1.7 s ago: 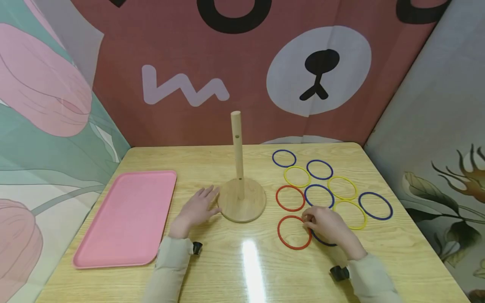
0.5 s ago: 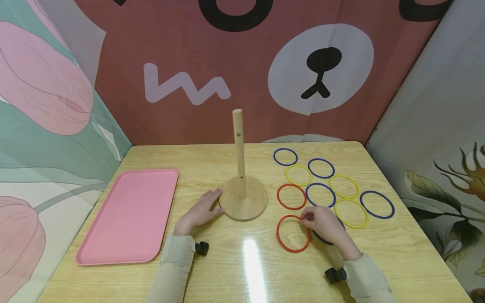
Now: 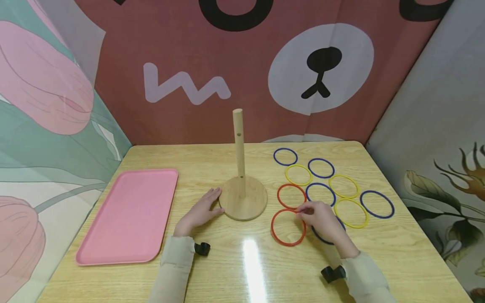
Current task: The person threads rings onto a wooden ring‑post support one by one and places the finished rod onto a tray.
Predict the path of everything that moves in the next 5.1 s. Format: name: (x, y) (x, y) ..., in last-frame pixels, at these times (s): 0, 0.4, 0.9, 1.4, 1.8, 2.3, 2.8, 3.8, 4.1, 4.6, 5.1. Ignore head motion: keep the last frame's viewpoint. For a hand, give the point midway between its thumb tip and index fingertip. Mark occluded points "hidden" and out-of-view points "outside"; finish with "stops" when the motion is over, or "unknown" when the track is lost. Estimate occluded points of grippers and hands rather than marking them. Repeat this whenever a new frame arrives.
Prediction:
red plastic ring: (289, 227) (285, 215) (280, 193) (270, 156) (252, 125) (245, 129) (246, 152) (244, 190) (244, 194) stops
right hand: (299, 214) (297, 202) (293, 180) (286, 142) (273, 115) (264, 118) (262, 143) (257, 181) (255, 185) (256, 188) (276, 174)

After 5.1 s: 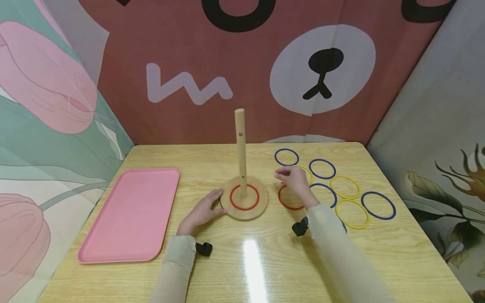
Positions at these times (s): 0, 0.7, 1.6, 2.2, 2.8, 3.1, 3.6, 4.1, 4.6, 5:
red plastic ring: (293, 197) (292, 198) (290, 195) (287, 178) (278, 139) (272, 122) (252, 116) (246, 139) (245, 164) (246, 179)
right hand: (278, 174) (302, 189) (300, 184) (299, 169) (294, 130) (289, 113) (271, 108) (263, 131) (260, 155) (259, 171)

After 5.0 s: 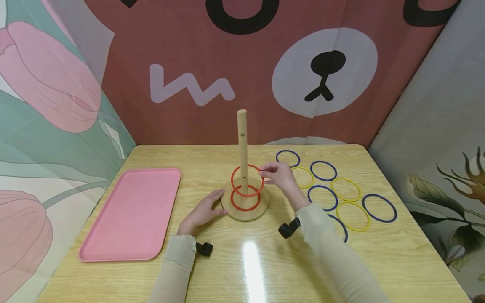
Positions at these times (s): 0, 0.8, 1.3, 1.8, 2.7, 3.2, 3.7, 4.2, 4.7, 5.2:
red plastic ring: (248, 180) (247, 196) stops
yellow plastic ring: (301, 178) (301, 178) (301, 178) (301, 178) (301, 178) (300, 178) (296, 180) (295, 182) (292, 181) (287, 168)
right hand: (261, 172) (259, 189) (260, 187) (270, 184) (305, 168) (311, 171) (309, 175) (309, 179) (306, 176) (303, 163)

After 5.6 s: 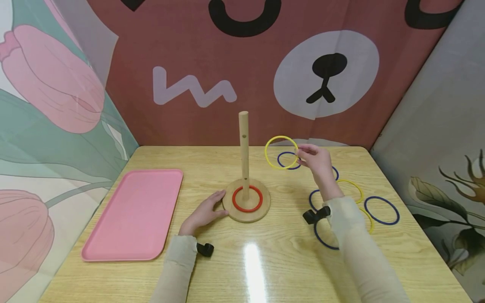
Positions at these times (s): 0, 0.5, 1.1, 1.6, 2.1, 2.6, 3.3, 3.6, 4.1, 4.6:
yellow plastic ring: (282, 152) (278, 125) (266, 106) (268, 97) (250, 126) (245, 159) (248, 192) (249, 195) stops
right hand: (298, 148) (298, 122) (289, 105) (292, 99) (270, 122) (261, 151) (260, 182) (261, 187) (260, 189) (285, 182)

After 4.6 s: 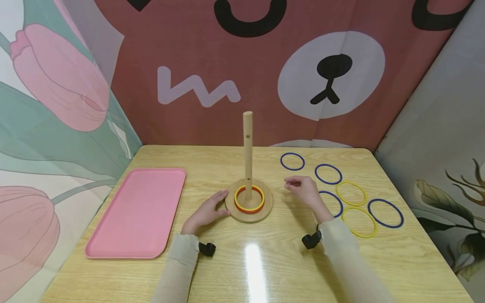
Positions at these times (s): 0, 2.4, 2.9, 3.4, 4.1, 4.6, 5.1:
blue plastic ring: (327, 205) (313, 198) (302, 181) (289, 159) (264, 122) (254, 131) (252, 160)
right hand: (288, 183) (328, 192) (317, 174) (304, 152) (283, 116) (273, 125) (268, 152)

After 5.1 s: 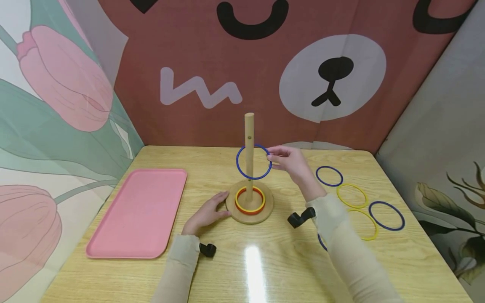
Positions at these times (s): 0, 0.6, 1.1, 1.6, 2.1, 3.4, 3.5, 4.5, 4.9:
blue plastic ring: (254, 162) (254, 190) (253, 195) (251, 197) stops
blue plastic ring: (330, 176) (330, 176) (330, 176) (330, 176) (330, 176) (330, 176) (330, 176) (318, 178) (315, 182)
right hand: (269, 154) (266, 180) (265, 187) (262, 190) (268, 186) (334, 164) (338, 165) (333, 177) (329, 181)

